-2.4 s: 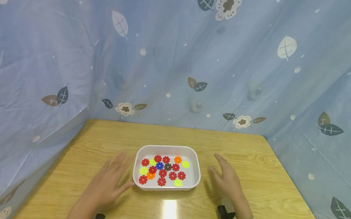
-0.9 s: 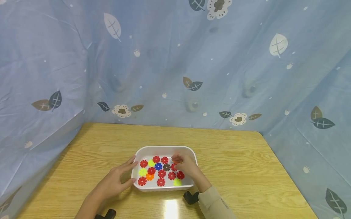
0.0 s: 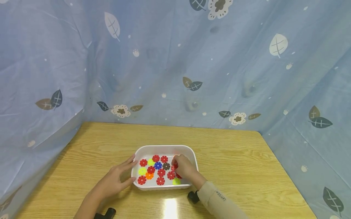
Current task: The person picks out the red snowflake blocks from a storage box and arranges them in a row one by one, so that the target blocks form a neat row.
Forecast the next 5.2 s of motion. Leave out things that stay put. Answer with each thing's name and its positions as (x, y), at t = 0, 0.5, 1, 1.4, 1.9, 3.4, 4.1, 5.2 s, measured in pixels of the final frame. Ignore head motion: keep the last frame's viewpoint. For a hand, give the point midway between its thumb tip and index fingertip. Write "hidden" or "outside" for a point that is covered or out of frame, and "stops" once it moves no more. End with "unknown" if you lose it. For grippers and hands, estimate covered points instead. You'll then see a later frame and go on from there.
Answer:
red snowflake block: (174, 167) (173, 166) (173, 159) (186, 153) (207, 150) (210, 157) stops
right hand: (176, 169) (173, 167) (174, 160) (188, 153) (209, 150) (213, 157) (212, 154) (176, 164)

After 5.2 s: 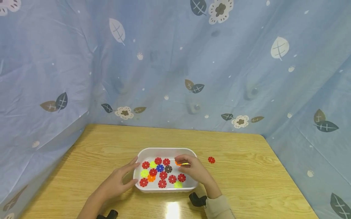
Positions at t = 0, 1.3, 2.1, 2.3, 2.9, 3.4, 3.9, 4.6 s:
red snowflake block: (182, 178) (180, 176) (183, 162) (188, 158) (213, 152) (219, 157) stops
right hand: (178, 165) (182, 178) (183, 164) (189, 159) (214, 152) (221, 156) (221, 159) (220, 159)

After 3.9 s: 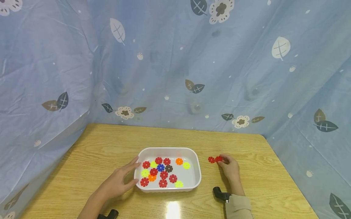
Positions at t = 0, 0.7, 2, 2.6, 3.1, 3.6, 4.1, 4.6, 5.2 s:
red snowflake block: (173, 179) (173, 179) (173, 179) (173, 179) (173, 179) (173, 179) (173, 179) (171, 177) (169, 168)
right hand: (221, 159) (220, 159) (193, 154) (172, 166) (172, 176) (173, 181) (173, 182) (172, 179) (171, 169)

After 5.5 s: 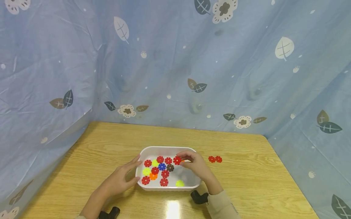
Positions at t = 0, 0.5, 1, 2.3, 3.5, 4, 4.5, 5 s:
red snowflake block: (177, 161) (200, 152) (219, 151) (226, 159) stops
right hand: (179, 161) (202, 152) (221, 151) (230, 159) (227, 152) (204, 151) (180, 158) (164, 166)

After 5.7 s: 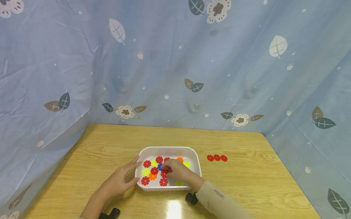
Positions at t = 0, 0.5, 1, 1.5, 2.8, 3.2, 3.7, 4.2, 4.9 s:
red snowflake block: (165, 173) (165, 173) (164, 172) (164, 168) (218, 151) (228, 153) (231, 156) stops
right hand: (164, 174) (164, 176) (164, 175) (164, 170) (220, 151) (231, 153) (235, 157) stops

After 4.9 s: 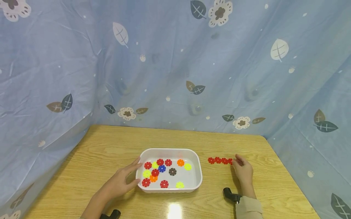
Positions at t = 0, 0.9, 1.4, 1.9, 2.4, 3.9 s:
red snowflake block: (164, 184) (164, 184) (164, 184) (164, 184) (164, 184) (169, 170)
right hand: (236, 159) (199, 154) (168, 168) (163, 182) (163, 185) (170, 171)

